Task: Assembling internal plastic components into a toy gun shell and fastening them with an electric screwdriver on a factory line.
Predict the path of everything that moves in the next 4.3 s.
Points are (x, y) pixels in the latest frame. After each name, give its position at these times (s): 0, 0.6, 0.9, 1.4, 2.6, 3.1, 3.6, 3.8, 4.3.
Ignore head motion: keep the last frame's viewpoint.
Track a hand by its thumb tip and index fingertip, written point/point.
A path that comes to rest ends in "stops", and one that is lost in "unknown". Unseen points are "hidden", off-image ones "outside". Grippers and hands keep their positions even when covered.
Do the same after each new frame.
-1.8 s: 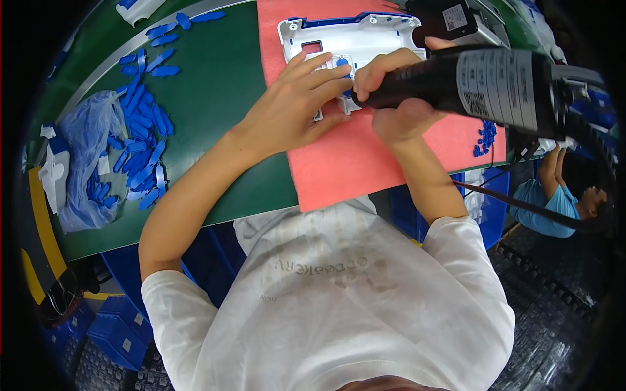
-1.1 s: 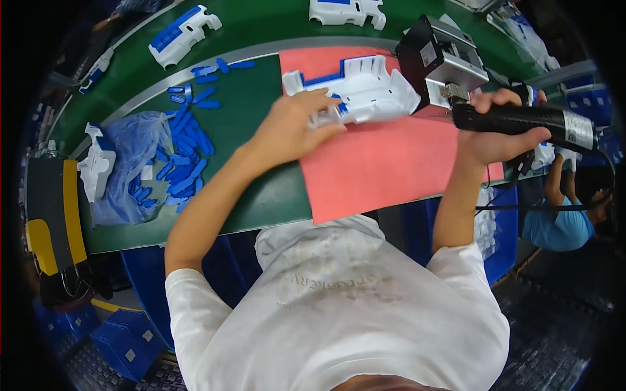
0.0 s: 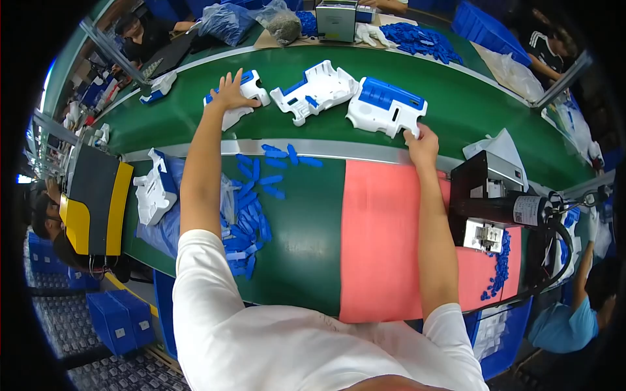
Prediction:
white and blue toy gun shell: (238, 98) (160, 157) (224, 216) (368, 238) (379, 262) stops
white and blue toy gun shell: (387, 107) (298, 146) (219, 209) (231, 195) stops
flat blue plastic strip: hidden hidden hidden hidden (241, 265) (295, 262) (349, 263) (347, 262) (342, 255)
tiny blue plastic peg: hidden hidden hidden hidden hidden (479, 256) (382, 254) (376, 251) (377, 252)
left hand: (256, 107)/(242, 70) (173, 135)/(133, 75) (232, 241)/(192, 146) (338, 256)/(306, 195) (252, 271)/(249, 261) (298, 270)/(296, 264) (344, 270)/(342, 264) (341, 270)/(340, 263) (338, 269)/(337, 256)
right hand: (406, 131)/(418, 125) (338, 151)/(342, 141) (248, 185)/(257, 167) (404, 236)/(414, 212) (491, 245)/(496, 239) (476, 259)/(479, 252) (391, 255)/(385, 247) (385, 253)/(377, 246) (386, 252)/(378, 245)

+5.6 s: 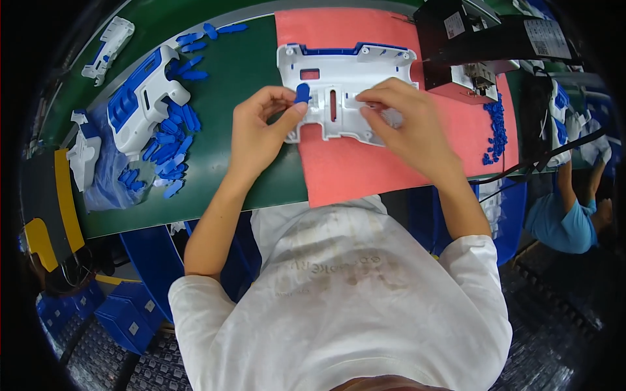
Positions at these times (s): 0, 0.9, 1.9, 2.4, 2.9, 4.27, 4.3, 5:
black electric screwdriver: (509, 42) (509, 42) (509, 42) (509, 42) (509, 42) (541, 85) (532, 74) (578, 112)
white and blue toy gun shell: (347, 90) (360, 81) (355, 96) (353, 95) (353, 94) (376, 78) (374, 80) (374, 83)
flat blue plastic strip: (302, 95) (318, 59) (306, 105) (350, 113) (348, 108) (363, 94) stops
tiny blue plastic peg: hidden (345, 139) (351, 110) hidden hidden hidden hidden hidden
left hand: (303, 106)/(297, 99) (321, 74)/(315, 71) (307, 121)/(304, 108) (337, 151)/(342, 117) (337, 157)/(350, 126) (337, 125)/(358, 105) (340, 125)/(360, 106) (343, 129)/(362, 109)
right hand: (366, 116)/(363, 99) (343, 144)/(346, 132) (356, 102)/(348, 92) (349, 103)/(343, 92) (358, 109)/(357, 95) (552, 92)/(536, 51) (542, 86)/(509, 41) (597, 109)/(594, 101)

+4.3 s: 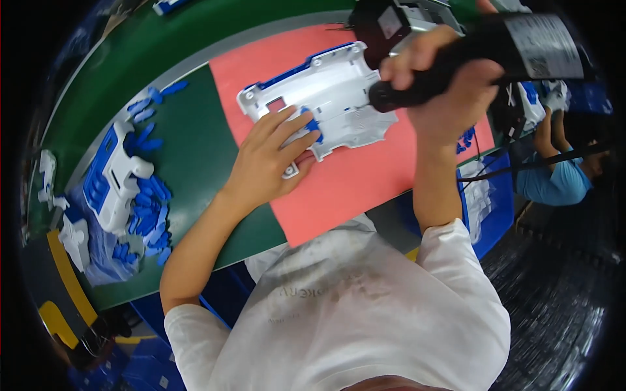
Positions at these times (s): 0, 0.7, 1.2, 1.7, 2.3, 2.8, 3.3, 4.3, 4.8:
black electric screwdriver: (479, 59) (541, 78) (536, 89) (482, 74) (379, 42) (364, 41) (537, 101) (525, 83) (511, 68)
right hand: (494, 70)/(445, 24) (563, 68)/(557, 58) (529, 62)/(555, 61) (451, 45)/(494, 12) (318, 44)/outside (299, 57)/(336, 9) (512, 59)/(515, 55) (505, 55)/(539, 50) (474, 50)/(502, 35)

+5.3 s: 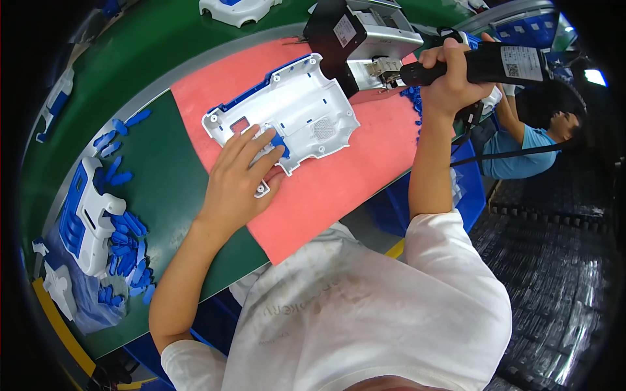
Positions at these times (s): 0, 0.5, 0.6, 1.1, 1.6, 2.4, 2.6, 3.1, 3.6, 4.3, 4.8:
black electric screwdriver: (476, 65) (472, 71) (478, 81) (469, 58) (418, 76) (367, 72) (367, 79) (471, 93) (465, 61) (339, 65) (336, 68)
white and blue toy gun shell: (284, 117) (284, 116) (283, 118) (286, 115) (279, 117) (275, 122) (274, 123) (283, 116) (280, 117) (271, 125) (272, 124)
left hand: (274, 176)/(279, 151) (276, 175)/(280, 151) (277, 174)/(280, 151) (273, 175)/(280, 150) (274, 173)/(279, 149) (277, 173)/(281, 151) (278, 174)/(280, 152) (275, 177)/(280, 148) (270, 178)/(278, 142) (284, 180)/(274, 133) (284, 180)/(274, 137)
right hand: (450, 43)/(484, 32) (438, 53)/(464, 34) (447, 54)/(478, 35) (440, 40)/(470, 27) (367, 65)/(417, 7) (298, 88)/(329, 35) (295, 94)/(328, 46) (438, 64)/(476, 43) (436, 46)/(461, 28) (272, 77)/(289, 94) (270, 87)/(283, 99)

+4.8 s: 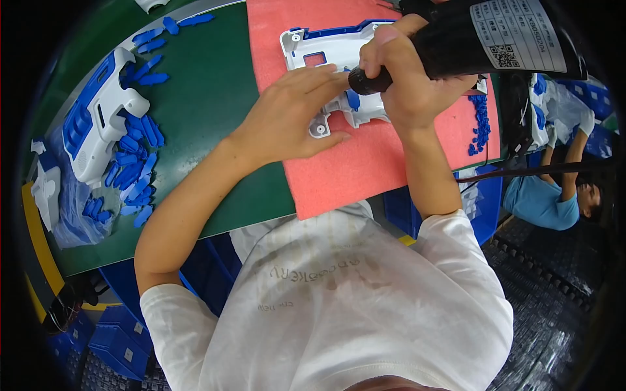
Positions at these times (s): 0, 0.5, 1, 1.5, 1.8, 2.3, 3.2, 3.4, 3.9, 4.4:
black electric screwdriver: (460, 44) (456, 57) (442, 59) (437, 57) (446, 70) (470, 77) (476, 68) (476, 68) (479, 66) (475, 53)
white and blue toy gun shell: (349, 71) (346, 73) (348, 78) (342, 77) (349, 93) (349, 93) (349, 71) (348, 71) (349, 69) (356, 77)
left hand: (340, 132)/(346, 84) (340, 134)/(346, 84) (339, 128)/(348, 80) (337, 129)/(342, 81) (365, 133)/(340, 13) (473, 108)/(501, 54) (347, 127)/(358, 74) (346, 126)/(360, 75) (346, 126)/(358, 74) (482, 102)/(469, 30)
right hand: (384, 29)/(394, 46) (386, 53)/(448, 10) (395, 46)/(446, 0) (377, 41)/outside (386, 50)/(427, 6) (412, 40)/(419, 20) (432, 42)/(471, 6) (443, 53)/(483, 15) (426, 42)/(467, 7) (456, 52)/(425, 45)

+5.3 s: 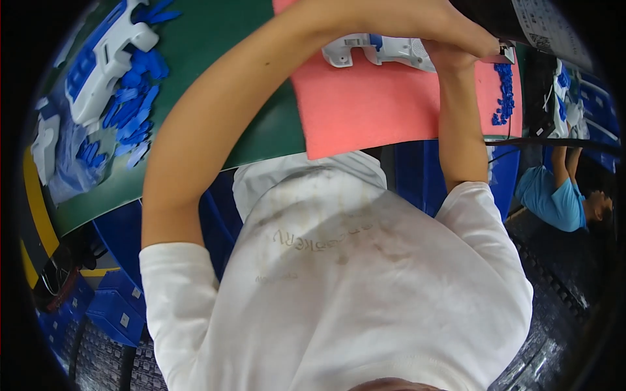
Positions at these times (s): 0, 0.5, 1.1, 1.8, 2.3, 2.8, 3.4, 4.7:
black electric screwdriver: (509, 18) (569, 105) (544, 74) (555, 82) (580, 135) (572, 81) (521, 28) (511, 84)
white and blue toy gun shell: (377, 29) (377, 29) (377, 29) (377, 29) (392, 21) (384, 20) (381, 20) (389, 18)
right hand: (527, 70)/(499, 32) (560, 92)/(584, 74) (522, 75)/(547, 46) (516, 58)/(540, 30) (578, 112)/(600, 110) (559, 53)/(578, 59) (454, 1)/outside (438, 51)/(481, 31)

